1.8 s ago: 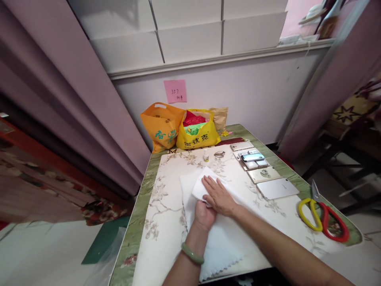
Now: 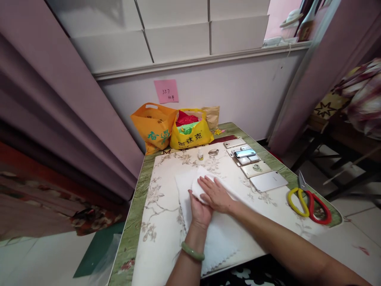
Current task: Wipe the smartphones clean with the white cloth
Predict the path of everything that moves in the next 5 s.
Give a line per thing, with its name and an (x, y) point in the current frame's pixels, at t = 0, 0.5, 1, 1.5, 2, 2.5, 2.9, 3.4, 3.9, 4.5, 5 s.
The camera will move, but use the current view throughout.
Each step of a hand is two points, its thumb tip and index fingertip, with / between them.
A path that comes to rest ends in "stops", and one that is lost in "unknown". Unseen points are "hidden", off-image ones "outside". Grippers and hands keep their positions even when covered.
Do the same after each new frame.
white cleaning cloth: (226, 197) (233, 200) (235, 201) (235, 202) (229, 200) (228, 195) (231, 204) (231, 204) (233, 199) (236, 199) (231, 202)
right hand: (202, 194)/(199, 181) (203, 200)/(199, 185) (213, 202)/(208, 187) (210, 182)/(206, 176) (210, 170)/(208, 173) (203, 186)/(200, 180) (209, 192)/(205, 177) (201, 186)/(200, 174) (207, 212)/(202, 192) (220, 178)/(221, 166) (215, 175)/(217, 183)

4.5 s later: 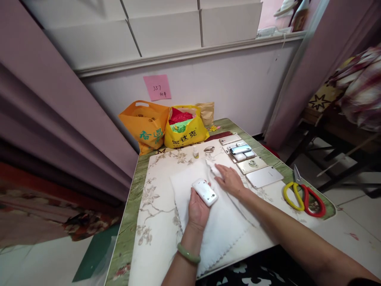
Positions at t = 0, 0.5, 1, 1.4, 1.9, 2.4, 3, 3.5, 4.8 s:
white cleaning cloth: (232, 197) (227, 202) (227, 194) (230, 197) (226, 196) (225, 197) (244, 193) (242, 194) (233, 209)
left hand: (194, 188)/(200, 181) (191, 190)/(201, 184) (191, 191)/(196, 181) (188, 190)/(198, 182) (187, 189)/(197, 179) (188, 189)/(198, 181) (192, 188)/(201, 182) (208, 195)/(204, 183) (185, 196)/(201, 184)
right hand: (216, 176)/(216, 165) (210, 175)/(212, 183) (187, 191)/(189, 177) (201, 190)/(198, 175) (200, 179)/(200, 167) (197, 188)/(195, 176) (235, 173)/(237, 166) (231, 173)/(236, 168) (194, 201)/(194, 186)

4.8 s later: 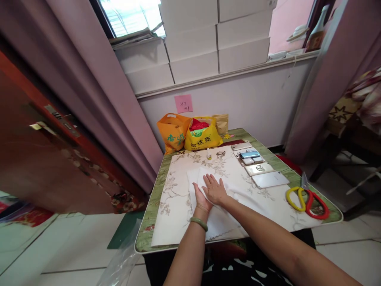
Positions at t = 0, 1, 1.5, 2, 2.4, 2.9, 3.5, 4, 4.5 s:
white cleaning cloth: (235, 199) (230, 190) (231, 195) (234, 191) (235, 189) (224, 180) (238, 186) (237, 186) (228, 191)
left hand: (196, 181)/(210, 175) (197, 180)/(209, 173) (198, 179)/(209, 173) (199, 178)/(211, 175) (199, 181)/(208, 180) (204, 178)/(213, 177) (205, 168)/(214, 169) (202, 174)/(210, 171) (207, 178)/(211, 171)
right hand: (203, 187)/(205, 177) (205, 171)/(210, 164) (207, 166)/(212, 160) (206, 177)/(208, 168) (205, 193)/(204, 180) (225, 188)/(222, 174) (248, 191)/(249, 188) (232, 176)/(232, 177) (212, 177)/(208, 171)

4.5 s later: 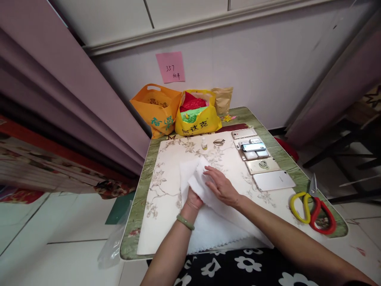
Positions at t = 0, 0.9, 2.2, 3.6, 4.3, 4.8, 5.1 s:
white cleaning cloth: (226, 205) (230, 204) (223, 194) (222, 194) (240, 198) (237, 190) (222, 194)
left hand: (201, 178)/(205, 171) (191, 173)/(204, 168) unknown
right hand: (206, 185)/(202, 175) (204, 171)/(205, 160) (192, 181)/(192, 169) (191, 182)/(189, 170) (223, 170)/(227, 163) (229, 155)/(232, 160) (208, 174)/(206, 174)

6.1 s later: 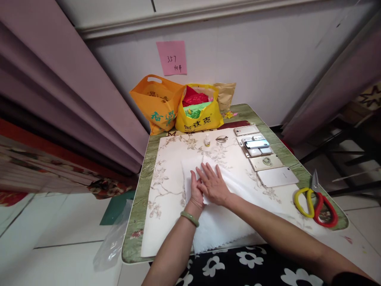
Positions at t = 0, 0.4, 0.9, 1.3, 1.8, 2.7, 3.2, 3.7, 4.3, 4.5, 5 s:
small white smartphone: hidden (212, 182) (212, 181) (178, 220) (185, 224) (193, 187) (214, 181) (213, 182) (213, 184) (213, 185) (212, 188)
white cleaning cloth: (235, 195) (239, 196) (251, 187) (249, 183) (251, 193) (243, 203) (240, 201) (227, 207) (231, 198) (229, 200) (228, 197)
left hand: (194, 172)/(209, 169) (195, 170)/(211, 167) (202, 171)/(210, 168) (187, 207)/(184, 205) (188, 207)/(187, 207) (197, 175)/(198, 177) (205, 173)/(213, 170) (201, 174)/(212, 170) (196, 172)/(210, 167) stops
right hand: (200, 182)/(198, 167) (208, 161)/(208, 150) (247, 173)/(251, 170) (266, 207)/(277, 210) (269, 202)/(265, 206) (257, 188)/(255, 183) (237, 164)/(238, 168) (202, 177)/(203, 164) (198, 186)/(198, 168) (202, 173)/(204, 158) (197, 171)/(199, 158)

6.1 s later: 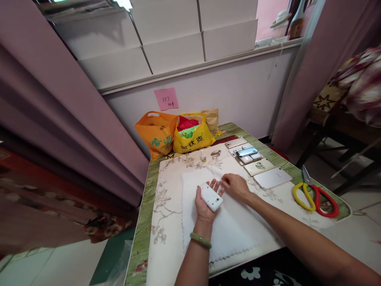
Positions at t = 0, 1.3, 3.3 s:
white cleaning cloth: (235, 212) (232, 203) (227, 204)
right hand: (223, 180)/(224, 183) (200, 213)/(196, 189) (199, 216)/(195, 196)

